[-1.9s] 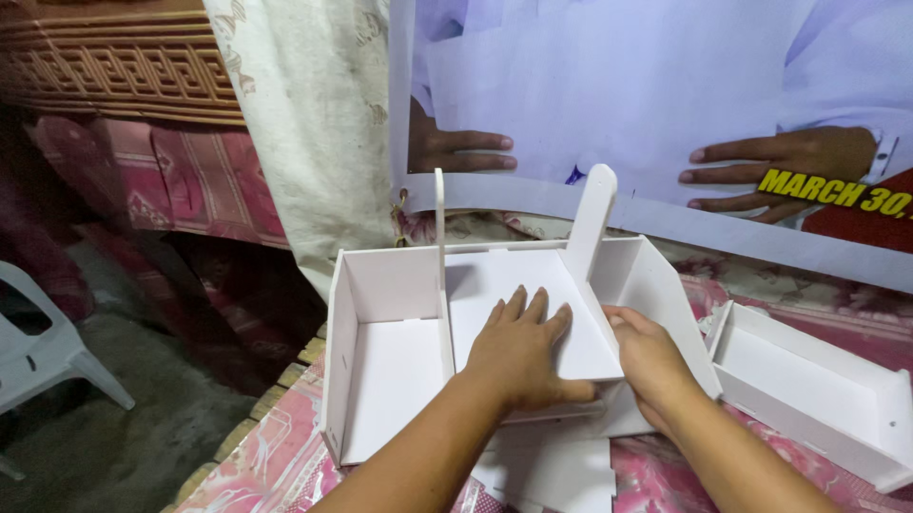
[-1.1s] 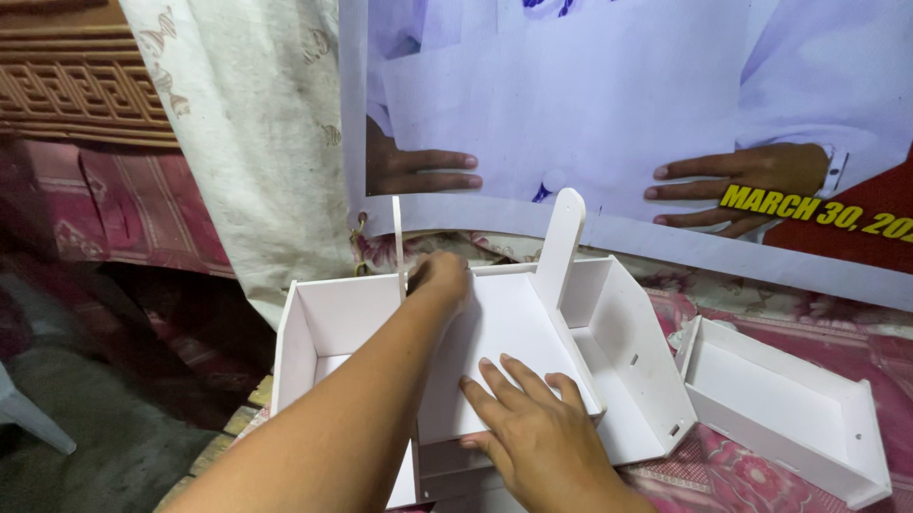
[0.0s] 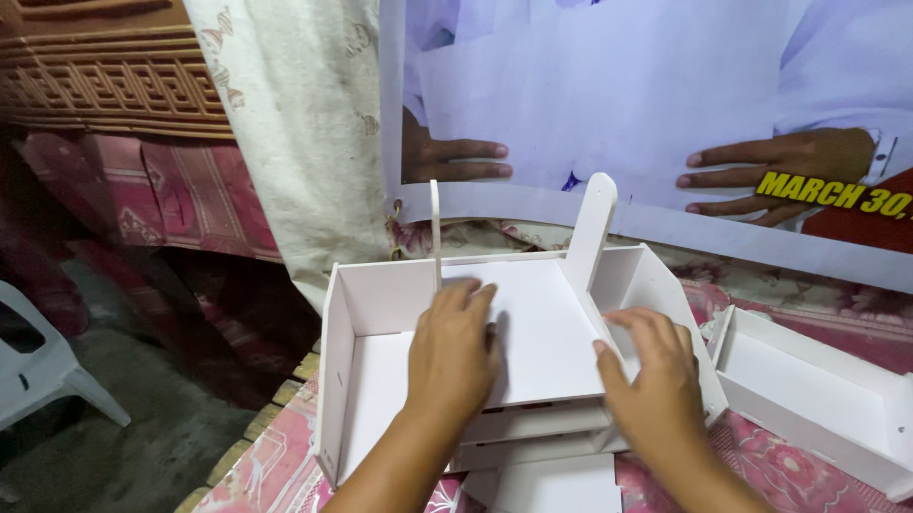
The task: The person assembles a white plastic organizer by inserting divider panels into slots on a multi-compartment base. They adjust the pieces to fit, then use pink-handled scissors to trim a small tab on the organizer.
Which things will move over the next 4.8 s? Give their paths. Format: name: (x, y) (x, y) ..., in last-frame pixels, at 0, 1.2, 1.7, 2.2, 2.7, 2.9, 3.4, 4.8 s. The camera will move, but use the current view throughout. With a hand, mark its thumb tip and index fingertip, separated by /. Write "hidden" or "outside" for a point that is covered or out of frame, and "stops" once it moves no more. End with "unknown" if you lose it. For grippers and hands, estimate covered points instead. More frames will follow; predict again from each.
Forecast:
white multi-compartment organizer: (521, 356) (509, 391) (509, 376) (513, 381) (511, 375) (507, 368) (508, 387) (495, 351)
left hand: (485, 339)/(485, 291) (442, 367)/(416, 344) (448, 353)/(419, 334) (440, 356)/(421, 332) (436, 353)/(419, 334) (437, 346)/(421, 325) (434, 360)/(413, 342) (321, 430)/(308, 394)
right hand: (604, 347)/(612, 322) (584, 376)/(592, 357) (578, 360)/(593, 339) (581, 363)/(592, 343) (582, 367)/(586, 345) (579, 359)/(580, 343) (577, 374)/(577, 352) (573, 307)/(569, 297)

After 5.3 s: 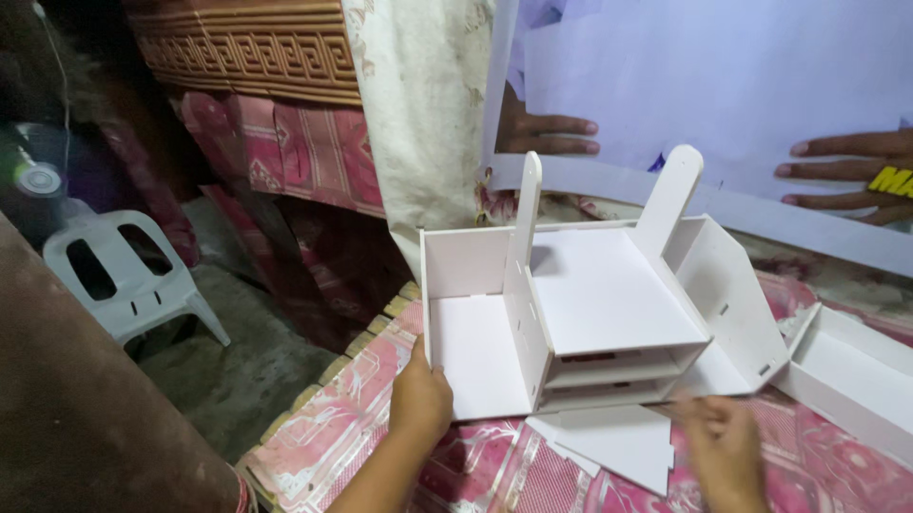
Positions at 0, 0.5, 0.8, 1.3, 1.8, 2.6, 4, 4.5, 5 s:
white multi-compartment organizer: (599, 316) (597, 322) (597, 324) (601, 325) (596, 325) (597, 327) (610, 347) (607, 354) (604, 357)
white tabbed divider panel: (616, 442) (606, 443) (607, 441) (612, 446) (610, 458) (582, 444) (471, 307) stops
left hand: (434, 371)/(419, 334) (436, 373)/(420, 334) (437, 375)/(422, 336) (436, 375)/(420, 339) (433, 379)/(422, 342) (436, 379)/(428, 343) (445, 355)/(446, 328) (445, 354)/(452, 334) (439, 350)/(441, 341)
right hand: (673, 397)/(697, 402) (596, 473)/(642, 410) (599, 472)/(646, 413) (602, 477)/(644, 410) (616, 498)/(654, 443) (581, 460)/(599, 424) (509, 296)/(492, 288) (487, 314)/(487, 300) (486, 317)/(489, 306)

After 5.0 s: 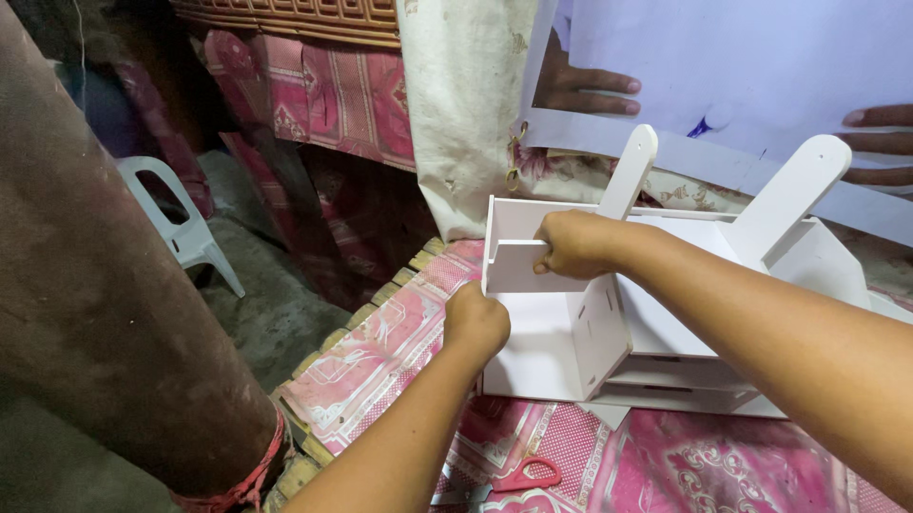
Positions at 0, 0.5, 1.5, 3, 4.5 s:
white multi-compartment organizer: (668, 316) (670, 319) (680, 307) (685, 297) (681, 297)
white tabbed divider panel: (531, 266) (533, 268) (526, 293) (516, 295) (513, 295)
right hand: (540, 271)/(541, 259) (544, 273)/(546, 260) (539, 298)/(538, 286) (527, 302)/(529, 283) (541, 300)/(540, 296)

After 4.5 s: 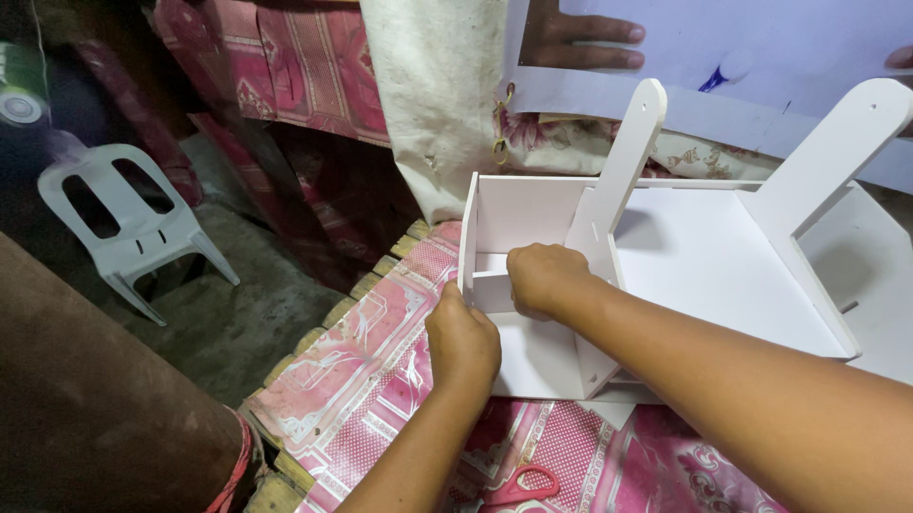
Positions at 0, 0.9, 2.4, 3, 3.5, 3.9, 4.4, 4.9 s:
white multi-compartment organizer: (699, 292) (704, 295) (684, 307) (681, 317) (688, 311) (671, 306) (688, 319) (686, 316)
white tabbed divider panel: (502, 292) (505, 293) (517, 295) (515, 293) (512, 289) (527, 290) (514, 285) (517, 291)
left hand: (468, 309)/(468, 296) (474, 311)/(473, 283) (471, 318)/(473, 306) (469, 311)/(477, 290) (489, 314)/(451, 272) (508, 299)/(499, 223) (548, 302)/(571, 282) (545, 304)/(571, 293)
right hand: (534, 296)/(533, 290) (507, 324)/(516, 284) (535, 293)/(536, 275) (508, 291)/(524, 286) (509, 292)/(530, 281) (592, 272)/(576, 264) (595, 315)/(621, 242) (599, 310)/(620, 240)

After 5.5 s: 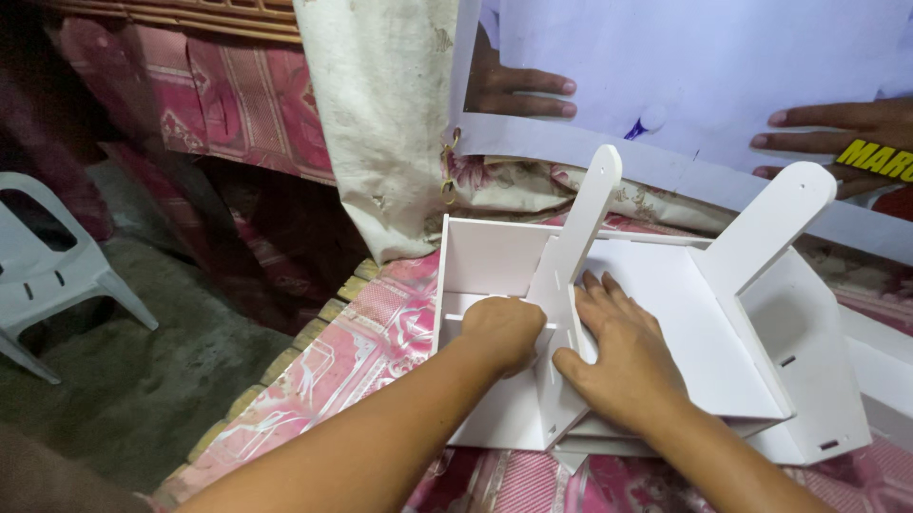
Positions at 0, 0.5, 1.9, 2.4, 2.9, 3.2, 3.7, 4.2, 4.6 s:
white multi-compartment organizer: (649, 353) (651, 362) (734, 380) (744, 378) (740, 391) stops
white tabbed divider panel: (478, 331) (480, 334) (524, 360) stops
white tabbed divider panel: (571, 460) (571, 460) (571, 460) (571, 460) (610, 440) (611, 441) (601, 423) (590, 428) (592, 431)
left hand: (512, 357)/(519, 346) (525, 358)/(529, 331) (566, 333)/(552, 315) (600, 350)/(552, 295) (678, 437)/(662, 388) (683, 495)/(684, 459) (663, 492)/(643, 464) (653, 509)/(621, 447) (651, 512)/(632, 461)
right hand: (562, 354)/(566, 286) (555, 341)/(577, 290) (713, 338)/(685, 334) (715, 356)/(706, 339) (684, 473)/(713, 465) (682, 479)/(703, 471) (663, 454)/(660, 465) (656, 450)/(662, 459) (660, 446)/(664, 457)

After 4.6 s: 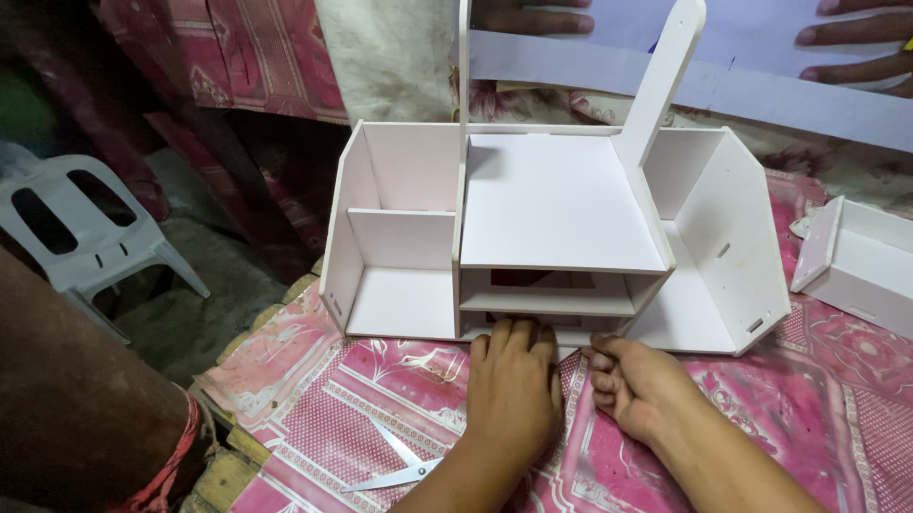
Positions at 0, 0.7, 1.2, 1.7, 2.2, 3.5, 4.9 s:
white multi-compartment organizer: (552, 232) (552, 232) (552, 232) (552, 232) (533, 192) (514, 222) (512, 211)
white tabbed divider panel: (568, 351) (581, 369) (618, 370) (666, 309) (720, 293) (715, 204) (711, 233)
left hand: (555, 382)/(545, 340) (606, 433)/(569, 368) (609, 437)/(596, 333) (649, 363)/(670, 251) (682, 216)/(585, 144) (641, 281)/(581, 195) (617, 214)/(559, 213)
right hand: (598, 342)/(599, 350) (600, 306)/(601, 325) (632, 333)/(630, 328) (678, 301)/(682, 271) (754, 280)/(752, 282) (749, 188)/(733, 162) (729, 194)/(713, 185)

